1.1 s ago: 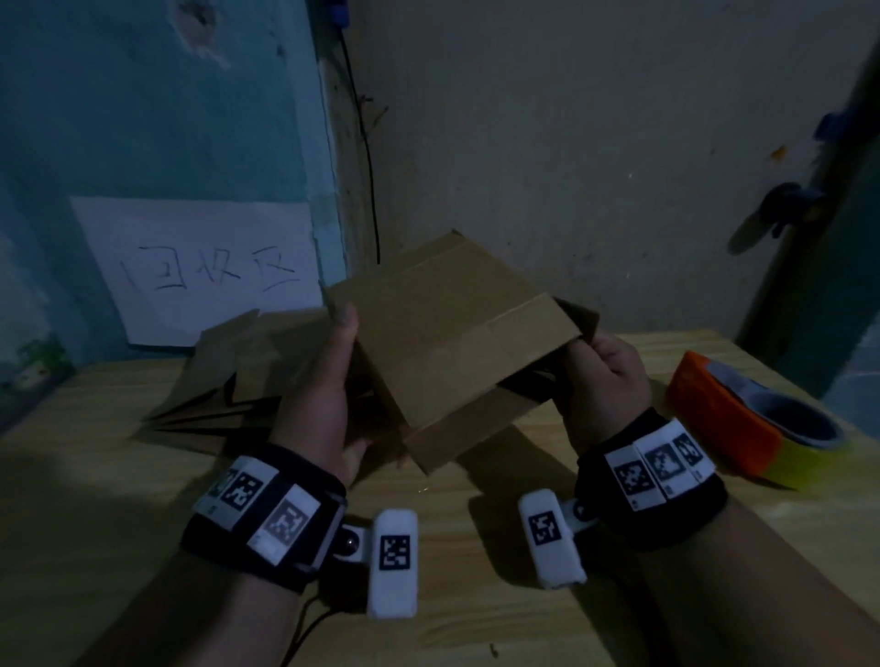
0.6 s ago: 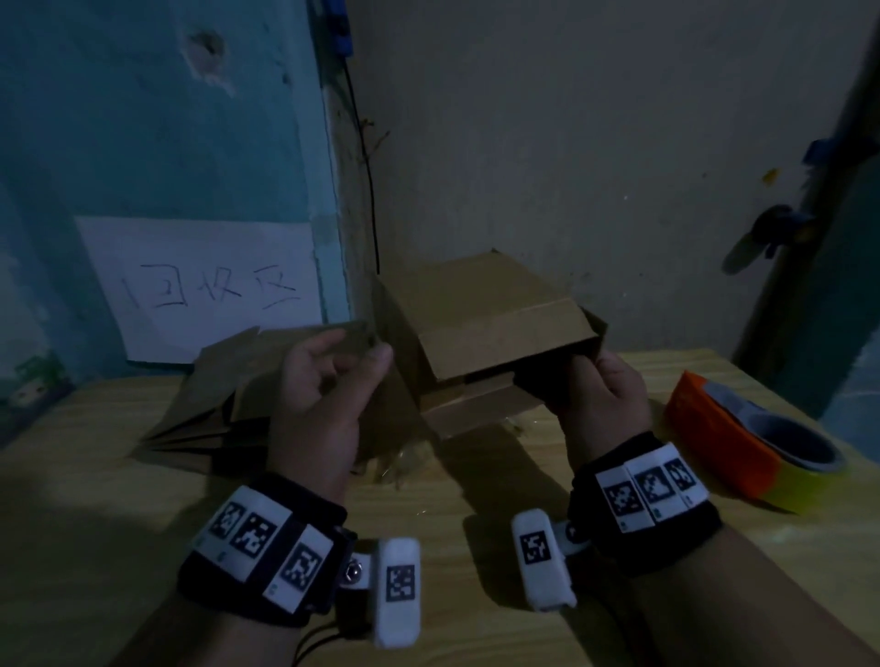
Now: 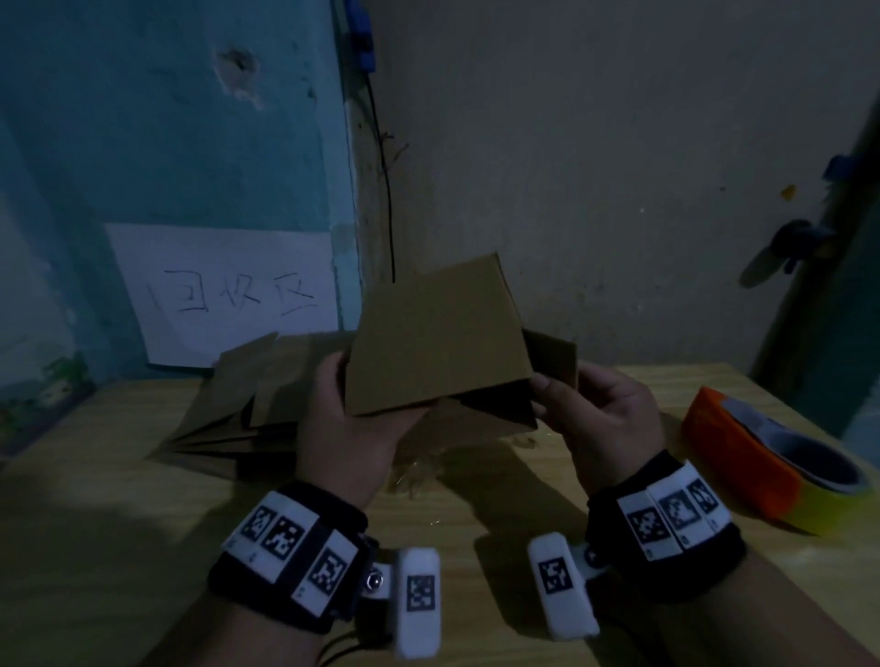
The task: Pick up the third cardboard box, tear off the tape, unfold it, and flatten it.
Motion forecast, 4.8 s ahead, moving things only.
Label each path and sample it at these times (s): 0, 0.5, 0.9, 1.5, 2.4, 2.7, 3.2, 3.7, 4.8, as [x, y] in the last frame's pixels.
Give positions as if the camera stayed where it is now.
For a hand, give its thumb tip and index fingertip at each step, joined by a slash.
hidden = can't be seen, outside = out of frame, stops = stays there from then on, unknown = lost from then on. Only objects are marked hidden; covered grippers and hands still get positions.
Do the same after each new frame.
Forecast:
brown cardboard box: [447, 351] [473, 351] [482, 342] [490, 425] [453, 389] [441, 371] [309, 297] [296, 381] [257, 442]
left hand: [435, 394]/[375, 345] [412, 412]/[425, 371] [393, 344]/[396, 333] [395, 350]/[397, 338] [383, 373]/[418, 385] [358, 346]/[395, 355] [217, 308]/[222, 304] [244, 383]/[213, 396] [216, 449]/[205, 435]
right hand: [544, 386]/[534, 365] [558, 359]/[549, 350] [643, 323]/[567, 349] [563, 346]/[540, 366] [537, 378]/[529, 365] [526, 373]/[523, 372] [384, 291]/[397, 308] [375, 343]/[392, 356] [318, 405]/[356, 394]

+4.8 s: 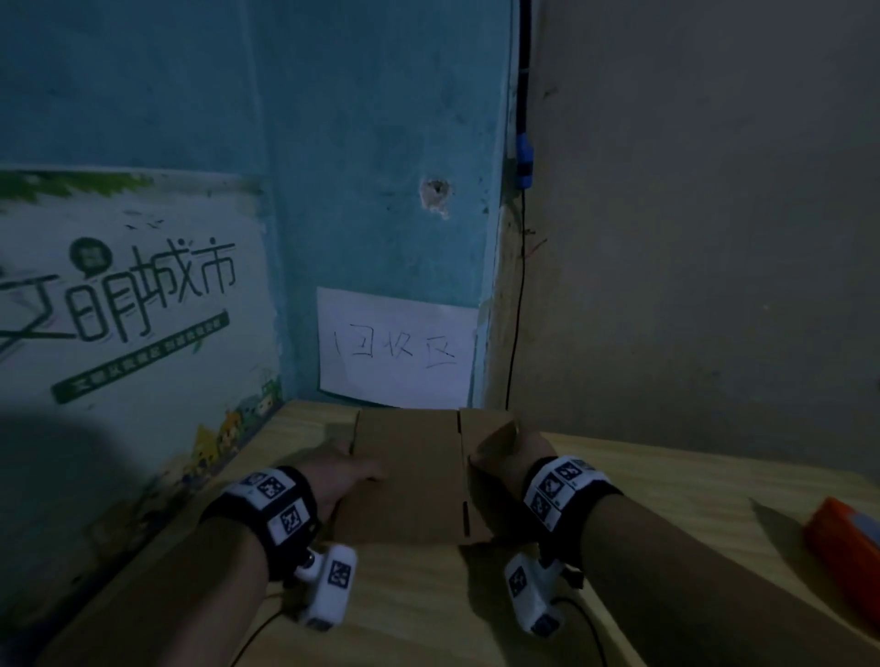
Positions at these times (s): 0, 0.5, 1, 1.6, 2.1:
brown cardboard box: [424, 474] [412, 478] [409, 484] [377, 450] [375, 425]
stack of flattened cardboard boxes: hidden hidden hidden [377, 496] [365, 473]
left hand: [403, 475]/[378, 460] [387, 469]/[367, 439] [388, 485]/[369, 450] [340, 451]/[320, 422] [337, 423]/[319, 414]
right hand: [473, 454]/[497, 449] [450, 504]/[454, 473] [448, 510]/[457, 481] [435, 440]/[435, 442] [460, 414]/[460, 426]

